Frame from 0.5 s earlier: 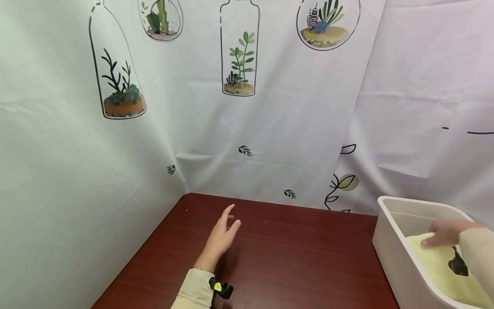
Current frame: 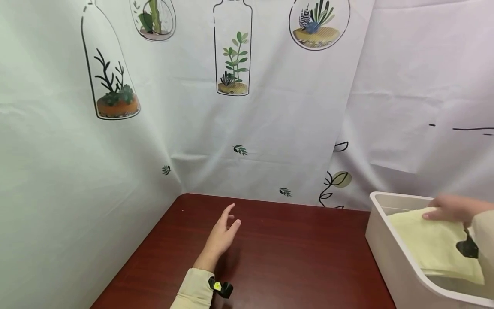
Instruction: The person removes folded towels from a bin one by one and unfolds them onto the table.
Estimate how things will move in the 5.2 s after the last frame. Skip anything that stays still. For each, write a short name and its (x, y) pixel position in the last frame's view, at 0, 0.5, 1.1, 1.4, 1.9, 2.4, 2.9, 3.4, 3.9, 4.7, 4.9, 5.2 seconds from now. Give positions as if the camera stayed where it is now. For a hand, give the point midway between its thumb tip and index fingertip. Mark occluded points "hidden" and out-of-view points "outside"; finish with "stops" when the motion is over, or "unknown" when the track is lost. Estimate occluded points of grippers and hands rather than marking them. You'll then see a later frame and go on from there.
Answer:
pale yellow towel: hidden hidden (423, 195) (411, 187) (381, 186) (342, 194) (315, 199) (307, 203) (297, 210) (294, 225) (294, 224) (290, 207)
left hand: (233, 214) (234, 210) (243, 205) (247, 203) (256, 200) (268, 192) (278, 187) (278, 195) (273, 198) (270, 209) (271, 207) (271, 200)

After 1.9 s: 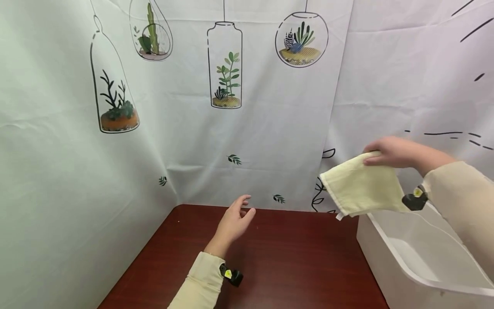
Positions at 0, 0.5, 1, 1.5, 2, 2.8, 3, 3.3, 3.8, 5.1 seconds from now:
pale yellow towel: (363, 186) (329, 195) (305, 200) (298, 205) (289, 213) (287, 227) (287, 226) (283, 211) (280, 224) (277, 244)
left hand: (250, 204) (261, 196) (271, 192) (271, 199) (267, 202) (264, 212) (265, 211) (265, 205) (261, 230) (249, 261)
right hand: (364, 163) (328, 173) (304, 180) (298, 185) (298, 197) (299, 212) (300, 211) (293, 203) (291, 224) (285, 272)

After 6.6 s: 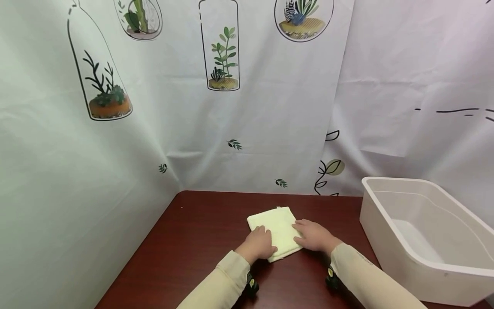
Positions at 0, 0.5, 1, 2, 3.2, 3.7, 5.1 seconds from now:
pale yellow towel: (278, 231) (284, 225) (287, 220) (285, 219) (285, 218) (280, 216) (261, 220)
left hand: (270, 244) (273, 228) (281, 225) (298, 228) (287, 214) (271, 199) (210, 225)
right hand: (292, 235) (300, 234) (306, 224) (306, 213) (290, 232) stops

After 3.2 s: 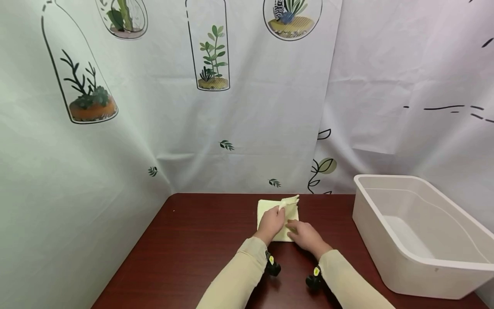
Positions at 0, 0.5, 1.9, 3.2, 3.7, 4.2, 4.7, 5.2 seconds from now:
pale yellow towel: (279, 219) (274, 217) (254, 222) (262, 224) stops
left hand: (281, 214) (265, 200) (202, 229) (219, 212) (216, 215) (223, 224) (223, 220) (218, 223)
right hand: (284, 232) (284, 233) (285, 234) (295, 235) (295, 234) (302, 217) (298, 219) (297, 215)

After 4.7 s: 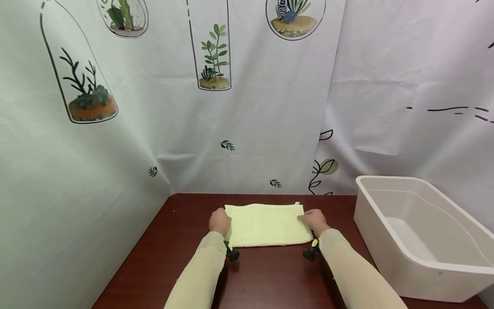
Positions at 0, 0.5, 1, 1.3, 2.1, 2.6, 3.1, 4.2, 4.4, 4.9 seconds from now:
pale yellow towel: (267, 225) (264, 225) (270, 223) (271, 223) (270, 225) (269, 228) (269, 240) (270, 250) stops
left hand: (223, 221) (219, 224) (224, 218) (229, 214) (222, 211) (221, 225) (226, 244) (220, 273) (228, 264) (245, 227)
right hand: (299, 220) (298, 216) (307, 217) (307, 215) (307, 209) (307, 219) (306, 245) (326, 281) (313, 270) (285, 227)

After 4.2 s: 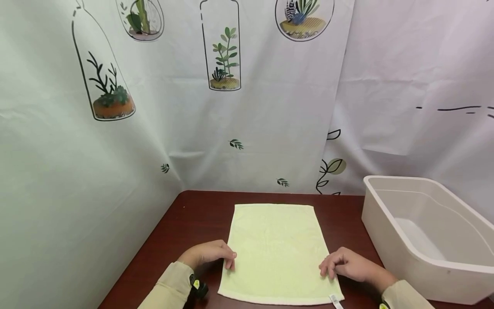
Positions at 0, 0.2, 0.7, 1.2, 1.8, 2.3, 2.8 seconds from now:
left hand: (228, 266) (236, 257) (253, 223) (249, 230) (243, 224) (240, 249) (231, 261)
right hand: (331, 277) (319, 267) (291, 224) (296, 228) unknown

